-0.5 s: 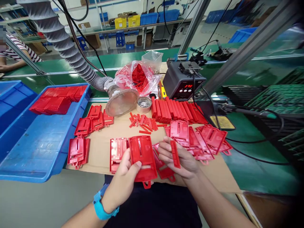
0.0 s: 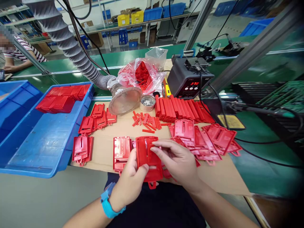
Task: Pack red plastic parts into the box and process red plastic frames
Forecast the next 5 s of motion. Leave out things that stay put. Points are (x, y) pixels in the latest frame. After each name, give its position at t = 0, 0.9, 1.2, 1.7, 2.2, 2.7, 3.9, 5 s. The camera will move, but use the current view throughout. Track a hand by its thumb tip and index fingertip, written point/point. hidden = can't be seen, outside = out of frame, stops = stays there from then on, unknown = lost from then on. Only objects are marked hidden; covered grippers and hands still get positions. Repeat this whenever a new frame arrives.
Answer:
red plastic frame: (149, 159) (149, 160) (152, 161) (161, 168) (157, 165) (151, 161) (148, 156) (123, 154)
left hand: (148, 161)/(144, 144) (149, 156)/(146, 145) (151, 158)/(144, 148) (157, 159)/(149, 150) (156, 157)/(150, 143) (148, 154)/(147, 142) (148, 153)/(143, 140) (111, 148)/(111, 140)
right hand: (154, 148)/(153, 144) (151, 143)/(150, 139) (155, 145)/(156, 145) (167, 151)/(164, 148) (161, 150)/(160, 143) (155, 146)/(156, 137) (152, 140)/(152, 134) (145, 138)/(145, 138)

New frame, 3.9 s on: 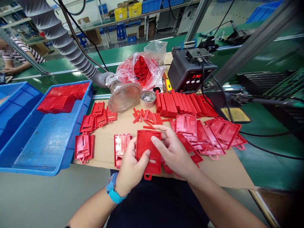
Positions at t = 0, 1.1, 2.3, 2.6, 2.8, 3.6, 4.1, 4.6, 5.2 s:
red plastic frame: (149, 152) (124, 151) stops
red plastic frame: (190, 150) (190, 150) (168, 154) (169, 155) (174, 157) (167, 148) (182, 166) (197, 153) (189, 172)
small red plastic strip: hidden hidden (192, 139) (191, 137) (173, 150) hidden hidden hidden hidden
left hand: (149, 149)/(144, 136) (112, 145)/(112, 137) (169, 174)/(172, 170) (171, 175)/(172, 174) (168, 178)/(172, 175) (161, 172)/(164, 167) (170, 193)/(177, 185) (194, 155)/(191, 145) (180, 169)/(176, 159)
right hand: (153, 136)/(152, 130) (146, 135)/(146, 134) (184, 137)/(190, 145) (187, 132)/(187, 138) (176, 148)/(174, 152) (172, 137)/(178, 120) (180, 157)/(183, 140) (198, 152)/(192, 132) (186, 160)/(185, 141)

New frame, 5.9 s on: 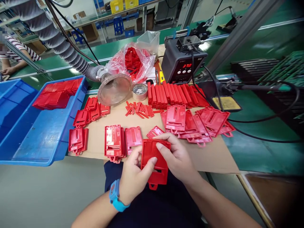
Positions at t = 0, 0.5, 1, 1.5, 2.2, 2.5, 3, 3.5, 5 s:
red plastic frame: (155, 161) (151, 162) (148, 158) (132, 139) stops
red plastic frame: (156, 133) (156, 133) (156, 133) (156, 133) (163, 141) (164, 147) (162, 135) (155, 142) (154, 149)
small red plastic strip: hidden hidden hidden hidden (150, 118) (163, 121) (167, 147) hidden hidden
left hand: (155, 158)/(151, 147) (151, 161)/(149, 149) (148, 158)/(145, 145) (112, 143)/(104, 131) (164, 157)/(166, 149) (168, 163)/(173, 159) (167, 162)/(171, 155) (143, 137)/(147, 134) (150, 140)/(152, 134)
right hand: (157, 142)/(155, 141) (152, 145)/(152, 144) (152, 147)/(153, 141) (136, 130)/(138, 122) (147, 117)/(150, 121) (167, 125)/(172, 130) (171, 142)/(171, 143) (162, 146)/(161, 141) (157, 141)/(153, 135)

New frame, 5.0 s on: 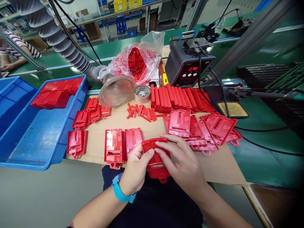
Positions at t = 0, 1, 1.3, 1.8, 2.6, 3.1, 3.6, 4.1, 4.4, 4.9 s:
red plastic frame: (157, 158) (161, 161) (159, 160) (157, 159) (162, 168) (162, 169) (167, 166) (167, 171) (164, 169) (149, 153)
left hand: (153, 148)/(155, 141) (157, 152)/(157, 142) (154, 149)/(157, 147) (158, 154)/(148, 138) (156, 149)/(156, 148) (156, 152)/(155, 148) (167, 163)/(163, 150) (163, 164)/(164, 152) (165, 162)/(162, 150) (132, 153)/(125, 136)
right hand: (161, 149)/(157, 144) (163, 151)/(170, 149) (160, 149)/(165, 138) (159, 150)/(155, 137) (161, 148)/(160, 147) (163, 151)/(157, 149) (167, 145)/(161, 141) (164, 149)/(158, 144) (162, 148)/(157, 144) (153, 142)/(151, 139)

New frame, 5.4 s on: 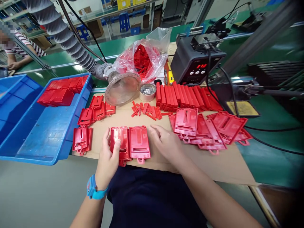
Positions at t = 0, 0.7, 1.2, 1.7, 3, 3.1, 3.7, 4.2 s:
red plastic frame: (186, 122) (187, 122) (173, 147) (162, 153) (169, 167) (168, 167) (168, 168) (166, 164)
left hand: (118, 141)/(109, 129) (120, 142)/(107, 128) (167, 153)/(160, 133) (154, 147)/(146, 133) (162, 161)/(163, 142) (159, 161)/(162, 142) (166, 164)/(166, 142) (166, 157)/(160, 140)
right hand: (151, 128)/(151, 125) (191, 120)/(195, 122) (181, 146)/(181, 149) (187, 139)/(185, 144) (165, 158)/(167, 157) (165, 159)/(167, 157) (162, 161)/(168, 162) (177, 143)/(179, 123)

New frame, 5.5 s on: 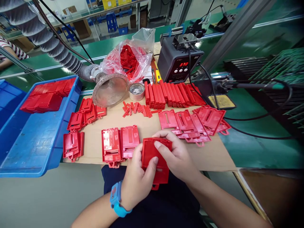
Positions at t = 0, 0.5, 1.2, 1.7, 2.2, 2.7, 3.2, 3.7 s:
red plastic frame: (156, 161) (156, 161) (158, 161) (154, 157) (131, 143) stops
small red plastic strip: hidden hidden hidden hidden hidden hidden (149, 111) (147, 119)
left hand: (155, 157)/(151, 142) (154, 157)/(151, 141) (156, 157)/(151, 142) (142, 148)/(140, 139) (102, 135)/(101, 127) (80, 138)/(76, 133) (77, 144)/(67, 140) (69, 148)/(69, 139)
right hand: (155, 142)/(154, 139) (156, 141)/(155, 139) (160, 142)/(156, 139) (158, 143)/(156, 129) (136, 131)/(135, 123) (150, 115)/(152, 115) (150, 115)/(152, 116) (146, 127)/(151, 129)

